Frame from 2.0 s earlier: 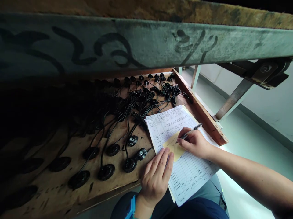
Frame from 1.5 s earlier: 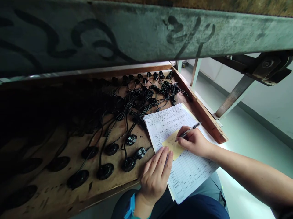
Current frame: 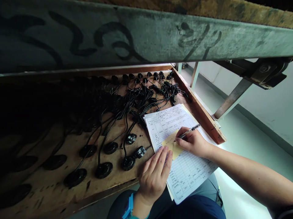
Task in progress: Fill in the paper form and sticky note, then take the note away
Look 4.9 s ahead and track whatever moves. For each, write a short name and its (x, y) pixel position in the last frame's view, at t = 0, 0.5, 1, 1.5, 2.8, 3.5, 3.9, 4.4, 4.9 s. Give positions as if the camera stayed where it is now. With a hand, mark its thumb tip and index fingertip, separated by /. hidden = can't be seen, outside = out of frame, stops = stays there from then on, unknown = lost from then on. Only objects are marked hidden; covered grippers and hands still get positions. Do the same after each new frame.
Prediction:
black and clear pen: (187, 133) (189, 131) (188, 132) (188, 132) (190, 130) stops
right hand: (177, 141)/(179, 145) (178, 139)/(179, 142) (178, 139)/(179, 142) (178, 140)/(180, 143) (179, 139)/(181, 141) (178, 136)/(181, 137) (178, 134)/(182, 136) (179, 133)/(182, 136) (178, 135)/(180, 137)

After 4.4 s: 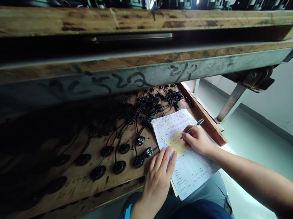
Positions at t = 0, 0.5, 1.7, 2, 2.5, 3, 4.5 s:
black and clear pen: (192, 129) (191, 131) (187, 134) (186, 136) (187, 137) (187, 136) (187, 134)
right hand: (181, 135)/(184, 137) (181, 137)/(183, 139) (177, 142)/(181, 148) (176, 144)/(179, 147) (176, 146)/(178, 146) (177, 145)/(179, 145) (178, 143)/(179, 146)

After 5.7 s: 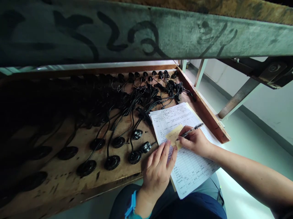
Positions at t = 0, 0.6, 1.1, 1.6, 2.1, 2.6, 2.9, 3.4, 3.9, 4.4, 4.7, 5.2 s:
right hand: (180, 139)/(180, 141) (179, 140)/(180, 141) (180, 139)/(180, 141) (180, 139)/(180, 141) (180, 139)/(182, 142) (181, 135)/(184, 137) (183, 136)/(184, 136) (183, 136)/(184, 138) stops

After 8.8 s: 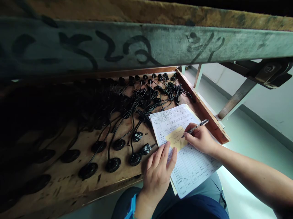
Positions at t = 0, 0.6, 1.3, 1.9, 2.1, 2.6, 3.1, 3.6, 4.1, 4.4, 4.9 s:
right hand: (185, 136)/(187, 139) (184, 136)/(186, 138) (185, 135)/(187, 140) (184, 135)/(186, 140) (184, 136)/(186, 141) (184, 135)/(186, 139) (185, 135)/(186, 138) (183, 130)/(186, 134) (184, 134)/(186, 136) stops

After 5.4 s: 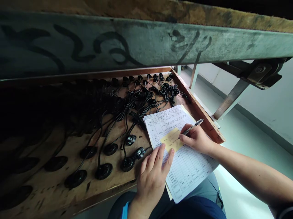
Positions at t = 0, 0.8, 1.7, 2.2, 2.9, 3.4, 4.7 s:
black and clear pen: (190, 129) (197, 125) (193, 130) stops
right hand: (180, 137)/(181, 139) (185, 132)/(188, 134) (183, 137)/(184, 139) stops

